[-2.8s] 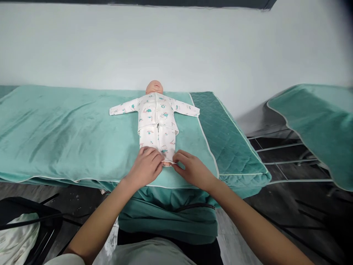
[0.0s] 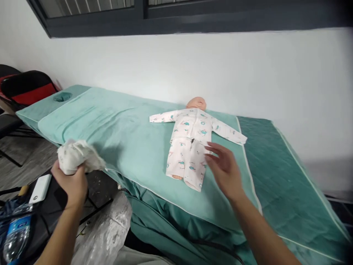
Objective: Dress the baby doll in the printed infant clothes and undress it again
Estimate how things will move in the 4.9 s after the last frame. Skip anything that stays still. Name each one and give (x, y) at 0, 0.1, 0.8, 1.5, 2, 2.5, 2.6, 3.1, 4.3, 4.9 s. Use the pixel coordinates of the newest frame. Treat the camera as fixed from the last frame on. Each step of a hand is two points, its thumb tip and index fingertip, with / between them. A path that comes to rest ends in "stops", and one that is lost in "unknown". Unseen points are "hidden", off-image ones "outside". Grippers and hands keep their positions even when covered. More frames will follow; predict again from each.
bundle of cream baby clothes: (78, 157) (124, 144) (254, 138) (264, 169) stops
left hand: (85, 163)/(64, 158) (124, 151)/(108, 139) (195, 143)/(198, 129) (197, 108)/(200, 107) (197, 109)/(200, 108) (197, 109)/(201, 108) (197, 110)/(201, 108) (196, 110)/(202, 109) (196, 115)/(200, 115) (196, 117)/(200, 115)
right hand: (206, 159)/(211, 146) (180, 164)/(191, 134) (254, 147)/(277, 132) (205, 111)/(203, 107) (204, 111)/(200, 109) (204, 112)/(200, 109) (204, 111)/(199, 110) (203, 111)/(199, 111) (205, 116)/(203, 113) (204, 118)/(199, 118)

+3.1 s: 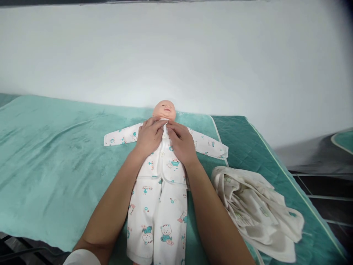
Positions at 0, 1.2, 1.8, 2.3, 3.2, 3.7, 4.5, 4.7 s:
left hand: (160, 127)/(169, 122) (160, 137)/(165, 135) (161, 140)/(166, 136) (160, 140)/(166, 137) (160, 140)/(165, 135) (163, 145)/(163, 145) (164, 156)/(160, 158) (163, 156)/(160, 158)
right hand: (169, 129)/(164, 127) (172, 139)/(168, 132) (170, 143)/(164, 141) (166, 147)/(159, 141) (168, 146)/(165, 134) (170, 145)/(172, 145) (164, 157)/(164, 157) (163, 157)/(164, 157)

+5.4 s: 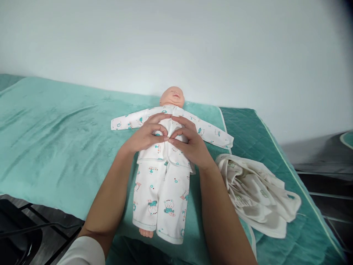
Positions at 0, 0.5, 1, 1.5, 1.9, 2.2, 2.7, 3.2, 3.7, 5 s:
printed baby shirt: (169, 134) (169, 134) (200, 136) (193, 149) (195, 138) (140, 140) (140, 142) (143, 142) (142, 142) (196, 145)
left hand: (169, 138)/(168, 140) (172, 140)/(172, 139) (115, 114)/(112, 113) (147, 114)/(152, 109) (136, 116)/(141, 111) (136, 116)/(142, 111) (134, 115)/(140, 111) (126, 122)/(131, 113) (138, 120)/(138, 108) (195, 124)/(195, 125)
right hand: (168, 139)/(172, 140) (170, 138)/(174, 139) (229, 128)/(233, 128) (190, 119)/(183, 113) (200, 119)/(194, 114) (151, 115)/(147, 112) (146, 120)/(145, 117) (157, 110)/(157, 109) (149, 115)/(149, 112) (202, 121)/(197, 120)

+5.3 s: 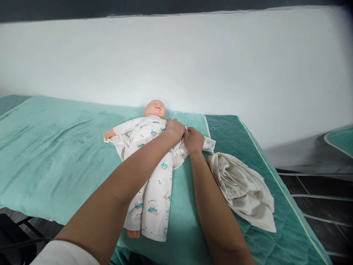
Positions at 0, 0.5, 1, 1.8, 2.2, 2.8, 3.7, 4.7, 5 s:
baby doll: (153, 143) (143, 142) stops
printed baby pants: (153, 187) (153, 187) (153, 187) (145, 181) (147, 185) (147, 184) (148, 171) (146, 180) (146, 184)
left hand: (181, 130)/(181, 130) (166, 125)/(170, 122) (165, 126)/(171, 119) (141, 130)/(139, 124) (146, 135)/(141, 137) (134, 139)/(131, 141) (139, 144)/(135, 144) (134, 160)/(130, 165) (134, 204)/(131, 181)
right hand: (186, 129)/(183, 131) (192, 129)/(188, 132) (203, 131)/(205, 121) (156, 128)/(156, 125) (149, 132)/(154, 137) (156, 156)/(162, 157) (161, 140)/(166, 144) (148, 178)/(160, 177) (146, 185)/(156, 176)

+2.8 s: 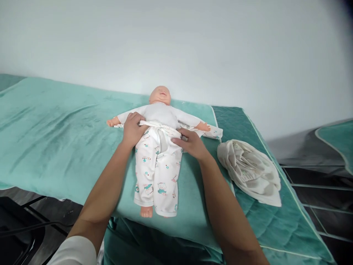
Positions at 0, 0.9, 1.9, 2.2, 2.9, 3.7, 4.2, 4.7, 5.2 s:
printed baby pants: (159, 166) (159, 156) (157, 166) (156, 170) (158, 186) hidden hidden (98, 143) (129, 149)
left hand: (145, 123)/(143, 125) (151, 128)/(147, 128) (147, 143)/(143, 148) (150, 183)/(145, 162) (142, 197)/(146, 166) unknown
right hand: (171, 139)/(175, 141) (174, 124)/(179, 129) (163, 159)/(173, 159) (162, 165)/(169, 159) (164, 204)/(168, 191) unknown

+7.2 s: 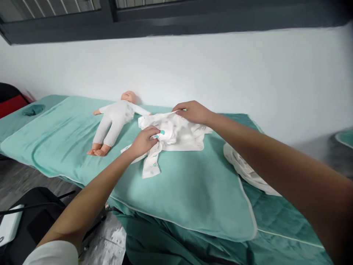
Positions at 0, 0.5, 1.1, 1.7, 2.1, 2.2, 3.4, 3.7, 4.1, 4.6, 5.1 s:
printed baby shirt: (185, 132) (190, 138) (154, 136) (18, 218) (24, 228) (41, 217) (41, 217) (41, 217) (41, 217) hidden hidden
printed baby pants: (153, 147) (170, 132) (149, 141) (15, 223) (18, 233) (36, 222) (36, 222) (36, 222) hidden hidden hidden
bundle of cream baby clothes: (247, 171) (247, 171) (247, 171) (247, 171) (247, 171) (247, 171) (247, 171) (247, 171) (247, 171) (247, 171) (212, 149)
left hand: (156, 139)/(160, 135) (162, 125)/(163, 118) (153, 146)/(145, 129) (11, 224)/(0, 215) (27, 243)/(22, 230) (29, 243)/(22, 232) outside outside unknown
right hand: (177, 113)/(172, 116) (192, 141)/(188, 132) unknown

